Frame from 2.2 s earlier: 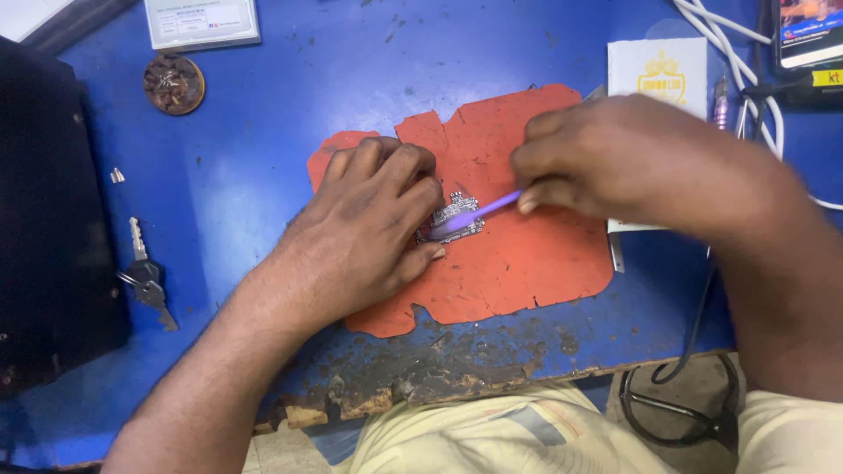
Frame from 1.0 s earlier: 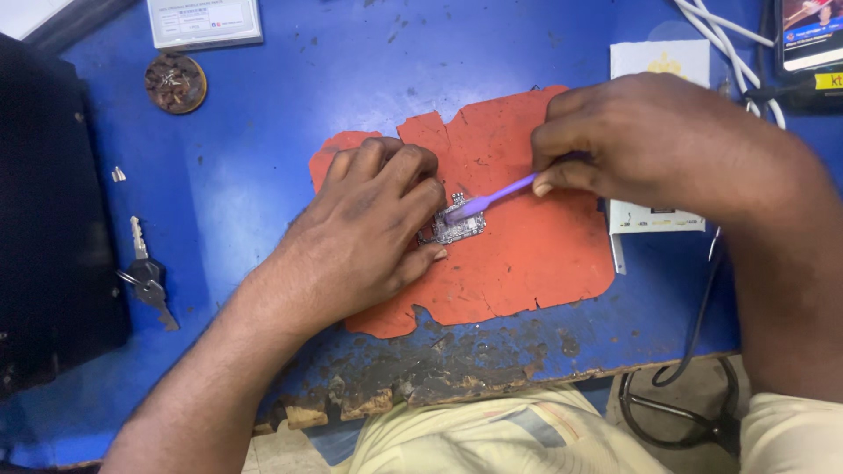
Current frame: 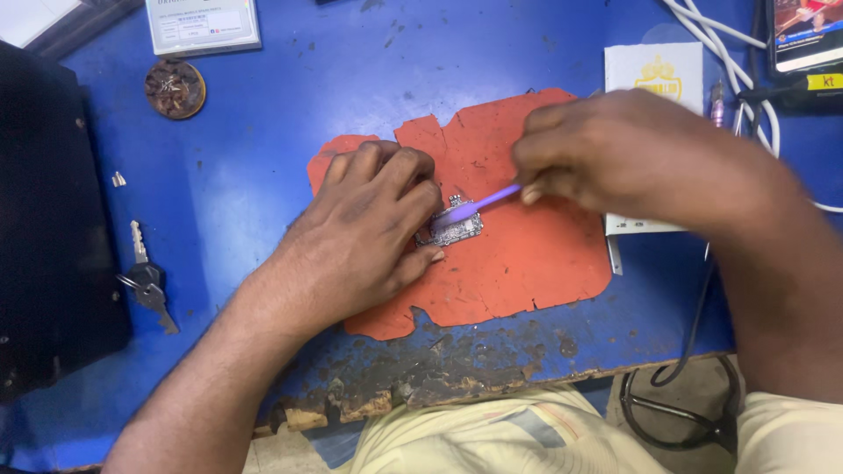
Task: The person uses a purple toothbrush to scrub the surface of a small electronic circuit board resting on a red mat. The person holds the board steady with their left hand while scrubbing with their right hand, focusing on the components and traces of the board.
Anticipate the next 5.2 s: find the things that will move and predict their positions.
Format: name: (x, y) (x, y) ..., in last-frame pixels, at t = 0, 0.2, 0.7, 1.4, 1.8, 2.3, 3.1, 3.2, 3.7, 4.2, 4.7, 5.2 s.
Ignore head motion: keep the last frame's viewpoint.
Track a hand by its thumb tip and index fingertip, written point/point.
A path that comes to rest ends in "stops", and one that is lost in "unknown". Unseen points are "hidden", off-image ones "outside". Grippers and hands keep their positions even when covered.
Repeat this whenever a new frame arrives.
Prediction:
purple toothbrush: (491, 199) (473, 211) (483, 204) (476, 207) (491, 197) (486, 201) (471, 211) (499, 191) (471, 214) (499, 204) (481, 208) (483, 212)
right hand: (542, 193)/(534, 186) (522, 215)/(513, 201) (533, 206)/(518, 191) (527, 210)/(522, 198) (537, 198)/(525, 179) (525, 204)/(517, 190) (514, 217)/(510, 200) (539, 192)/(535, 175) (510, 227)/(517, 201) (529, 212)/(526, 189) (520, 215)/(517, 192) (518, 219)/(518, 196)

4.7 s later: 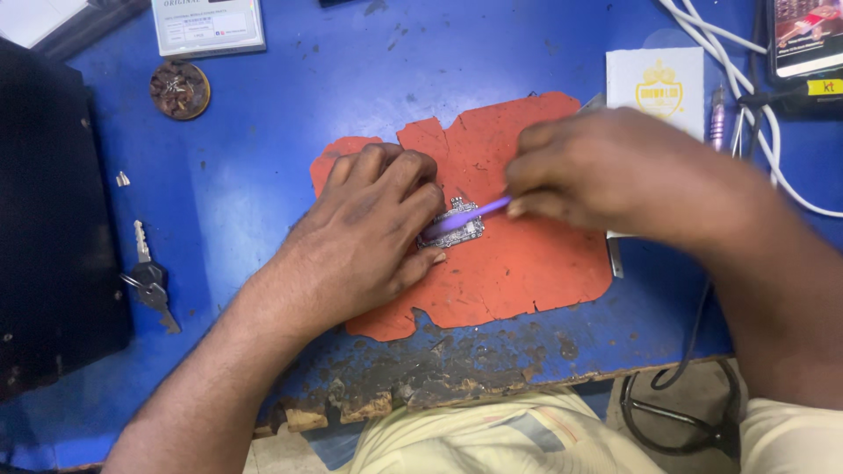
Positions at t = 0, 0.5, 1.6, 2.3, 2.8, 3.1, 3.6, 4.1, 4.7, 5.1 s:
purple toothbrush: (482, 211) (484, 214) (490, 196) (494, 207) (494, 203) (500, 196) (484, 214) (497, 200) (507, 199) (499, 198)
right hand: (521, 218)/(517, 195) (519, 221)/(518, 198) (531, 194)/(515, 165) (536, 199)/(528, 185) (541, 201)/(536, 183) (538, 198)/(536, 174) (520, 223)/(531, 196) (533, 204)/(534, 180) (543, 199)/(548, 175) (536, 201)/(539, 174)

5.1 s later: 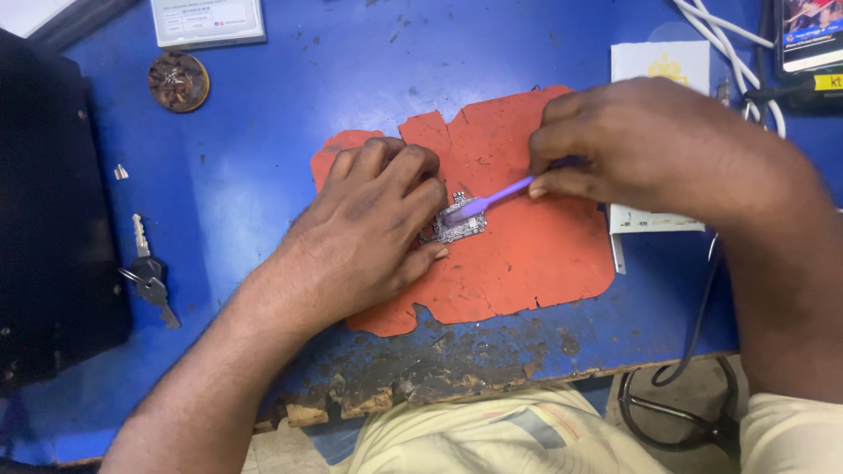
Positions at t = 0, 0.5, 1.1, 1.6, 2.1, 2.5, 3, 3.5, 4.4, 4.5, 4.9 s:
purple toothbrush: (502, 194) (475, 211) (476, 210) (497, 197) (484, 206) (474, 218) (494, 205) (491, 208) (484, 210) (497, 198) (487, 207)
right hand: (539, 196)/(542, 170) (518, 222)/(525, 198) (518, 222)/(521, 198) (533, 206)/(528, 182) (523, 214)/(524, 192) (517, 227)/(519, 203) (528, 209)/(520, 184) (524, 214)/(521, 190) (520, 216)/(527, 192) (535, 198)/(539, 182) (526, 211)/(526, 189)

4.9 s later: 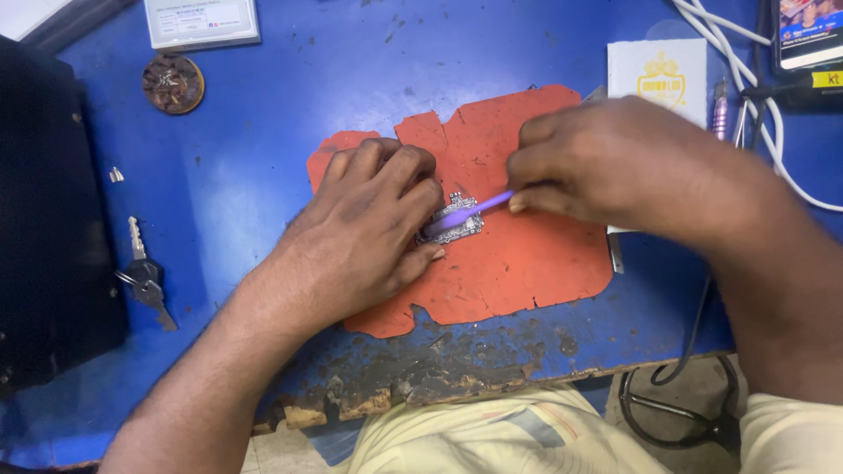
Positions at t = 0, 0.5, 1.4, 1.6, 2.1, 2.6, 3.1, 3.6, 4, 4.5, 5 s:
right hand: (522, 210)/(523, 189) (521, 209)/(516, 186) (514, 216)/(519, 192) (514, 218)/(518, 191) (516, 212)/(520, 192) (512, 216)/(519, 189) (509, 214)/(507, 183) (510, 212)/(519, 190) stops

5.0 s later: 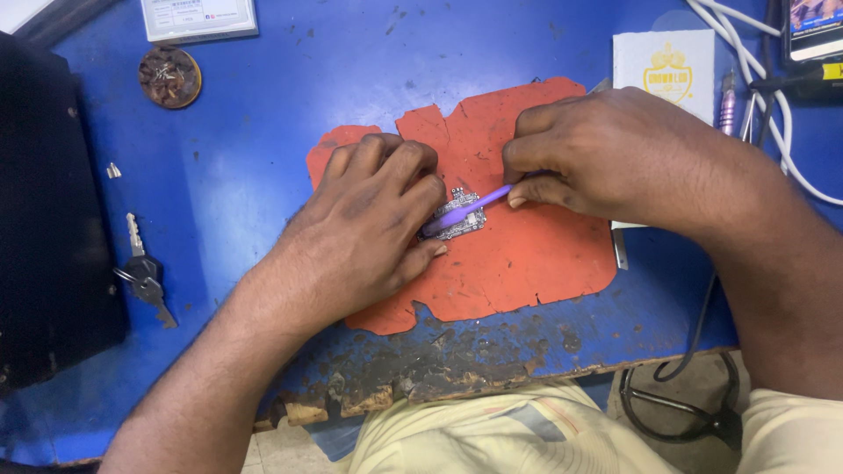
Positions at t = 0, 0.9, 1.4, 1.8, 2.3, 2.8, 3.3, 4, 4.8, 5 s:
purple toothbrush: (482, 201) (482, 202) (481, 202) (495, 196) (485, 200) (490, 204) (505, 188) (495, 193) (491, 198) (504, 187)
right hand: (518, 206)/(518, 179) (517, 206)/(519, 177) (517, 206)/(519, 177) (530, 200)/(528, 174) (527, 208)/(519, 188) (532, 210)/(534, 185) (554, 191)/(548, 174) (534, 199)/(529, 178) (534, 209)/(543, 185) (555, 189)/(551, 169)

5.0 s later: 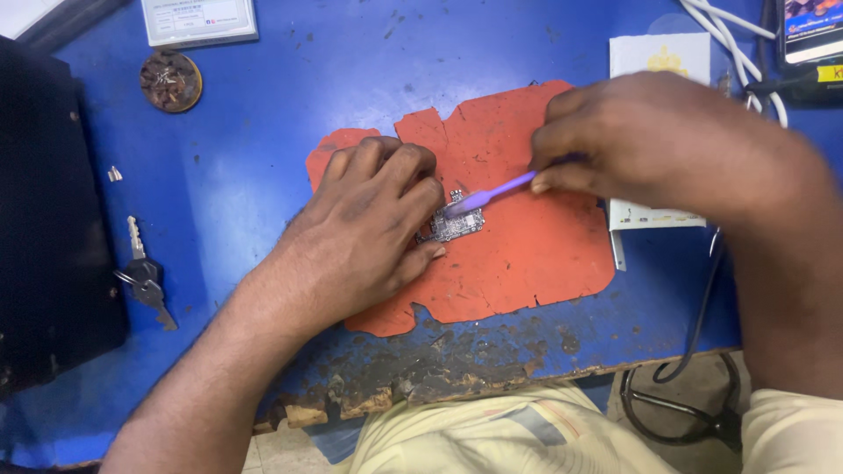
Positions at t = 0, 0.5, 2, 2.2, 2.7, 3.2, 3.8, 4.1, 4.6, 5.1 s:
purple toothbrush: (503, 188) (492, 205) (501, 188) (481, 197) (502, 178) (477, 210) (498, 197) (505, 192) (482, 212) (503, 195)
right hand: (554, 190)/(550, 171) (537, 210)/(539, 184) (553, 188)/(543, 174) (524, 203)/(512, 184) (556, 168)/(548, 159) (532, 213)/(523, 199) (545, 187)/(538, 175) (547, 184)/(545, 169) (528, 215)/(528, 194) (550, 185)/(546, 170)

